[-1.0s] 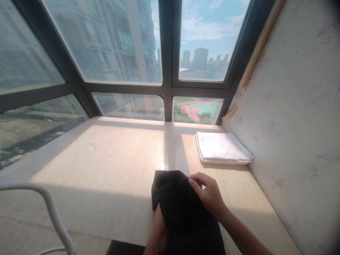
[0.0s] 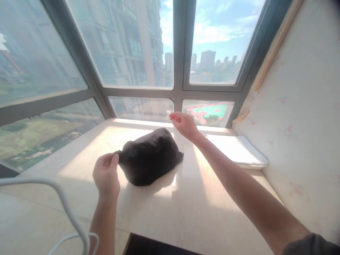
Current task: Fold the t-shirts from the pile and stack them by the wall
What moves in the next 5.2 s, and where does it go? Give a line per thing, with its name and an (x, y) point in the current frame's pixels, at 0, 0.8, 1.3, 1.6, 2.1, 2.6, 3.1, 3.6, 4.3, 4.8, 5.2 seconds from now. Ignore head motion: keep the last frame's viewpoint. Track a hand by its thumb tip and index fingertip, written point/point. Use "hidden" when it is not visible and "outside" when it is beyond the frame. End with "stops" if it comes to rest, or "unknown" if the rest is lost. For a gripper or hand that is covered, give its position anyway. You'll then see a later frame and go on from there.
black t-shirt: (161, 156) (145, 151) stops
white t-shirt: (236, 149) (236, 149) (231, 145) (228, 144) (230, 120) (200, 163) (209, 169) (193, 152) (206, 181) (149, 142) (150, 158)
cream t-shirt: hidden hidden hidden hidden hidden hidden hidden hidden (248, 151) (248, 151) (230, 147)
right hand: (175, 121)/(169, 119) (234, 153)/(230, 150) (234, 149)/(233, 152) (238, 142)/(238, 144) (275, 88)/(262, 89) (204, 118)/(200, 122) (208, 116)/(204, 122) (233, 101)/(225, 105) (180, 110)/(175, 113) (232, 137)/(226, 133) (234, 150)/(231, 151)

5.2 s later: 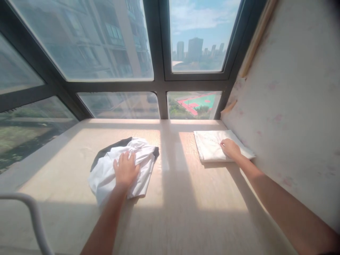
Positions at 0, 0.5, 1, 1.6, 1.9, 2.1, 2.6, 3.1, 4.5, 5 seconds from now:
white t-shirt: (122, 170) (116, 184) (116, 184) (116, 184) (116, 184) (116, 184) (116, 184) (116, 184) (116, 184) hidden
cream t-shirt: (217, 145) (219, 135) (198, 191) (185, 198) (129, 155) (109, 152) (111, 173) (112, 180) stops
white t-shirt: hidden (266, 179) (266, 179) (266, 179) (266, 179) (266, 179) (266, 179) (222, 150) (211, 140) hidden
left hand: (137, 163)/(135, 154) (171, 195)/(174, 195) (160, 195)/(163, 192) (166, 163)/(169, 161) (67, 115)/(71, 110) (74, 129)/(69, 118) (133, 184)/(132, 174) (172, 199)/(176, 201) (170, 197)/(174, 199) (168, 198)/(172, 195)
right hand: (222, 144)/(220, 144) (233, 118)/(231, 118) (200, 122)/(201, 124) (186, 143)/(177, 133) (213, 154)/(207, 151) (213, 162)/(208, 160) (226, 148)/(222, 141) (219, 144)/(222, 147) (240, 114)/(236, 109) (227, 122)/(235, 113)

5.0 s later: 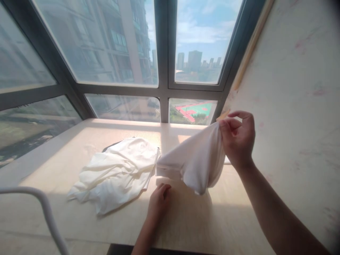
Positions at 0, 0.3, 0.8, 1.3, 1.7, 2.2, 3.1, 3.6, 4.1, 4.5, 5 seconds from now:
white t-shirt: (197, 159) (204, 186) (206, 194) (188, 179) (190, 212) (111, 126) (116, 175) stops
white t-shirt with chest logo: (227, 151) (227, 151) (227, 151) (227, 151) (227, 151) (227, 151) (214, 148) (212, 143) (220, 161) (207, 171) (185, 176)
left hand: (168, 191)/(171, 189) (181, 188)/(181, 185) (191, 168)/(185, 156) (148, 152)/(136, 139) (193, 183)/(188, 173) (63, 104)/(63, 101) (168, 184)/(170, 183) (167, 184)/(170, 185) (167, 185)/(170, 185) (165, 178)/(165, 172) (160, 140)/(163, 138)
right hand: (219, 123)/(225, 117) (194, 140)/(189, 132) (205, 146)/(200, 137) (216, 116)/(211, 103) (183, 154)/(174, 141) (217, 162)/(212, 157) (213, 149)/(215, 147) (224, 134)/(225, 134) (213, 120)/(214, 117) (219, 97)/(217, 100) (202, 129)/(195, 118)

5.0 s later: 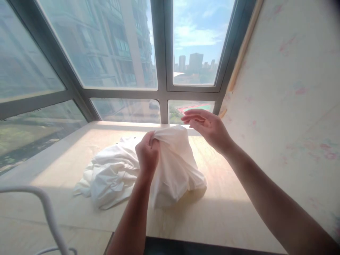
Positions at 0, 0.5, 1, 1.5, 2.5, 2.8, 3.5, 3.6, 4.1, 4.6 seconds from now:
white t-shirt with chest logo: (175, 166) (121, 160) (124, 168) (121, 169) (121, 169) (121, 169) (121, 169) (121, 169) (124, 163) (167, 182)
left hand: (156, 137)/(158, 135) (110, 129)/(99, 121) (137, 156)/(131, 150) (162, 173)/(164, 175) (185, 190)/(183, 202) (184, 192)/(183, 203) (131, 196)/(132, 186) (121, 190)/(116, 179) (114, 175)/(113, 174) (207, 184)/(206, 184)
right hand: (189, 125)/(184, 116) (198, 172)/(195, 170) (199, 178)/(195, 176) (197, 178)/(195, 179) (186, 187)/(189, 198) (185, 188)/(188, 198) (182, 191)/(186, 201) (182, 191)/(186, 201) (182, 190)/(185, 200) (194, 197)/(192, 189)

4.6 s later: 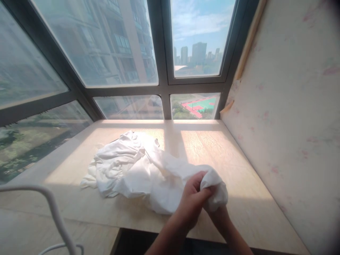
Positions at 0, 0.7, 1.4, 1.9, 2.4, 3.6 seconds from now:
white t-shirt with chest logo: (170, 181) (179, 193) (178, 189) (174, 193) (179, 203) (204, 148)
left hand: (213, 184)/(211, 183) (168, 175)/(168, 168) (176, 193)/(180, 185) (150, 174)/(150, 168) (152, 165)/(150, 170) (101, 15)/(88, 46)
right hand: (200, 195)/(197, 186) (202, 194)/(199, 179) (203, 215)/(196, 192) (214, 196)/(208, 189) (222, 194)/(214, 187) unknown

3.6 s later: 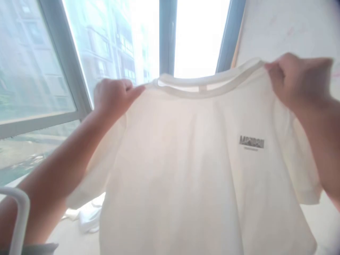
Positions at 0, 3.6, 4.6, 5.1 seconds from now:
white t-shirt with chest logo: (197, 174) (191, 214) (186, 204) (184, 205)
left hand: (143, 89)/(128, 99) (131, 227)/(131, 227) (158, 161)/(154, 162) (149, 163)/(150, 165)

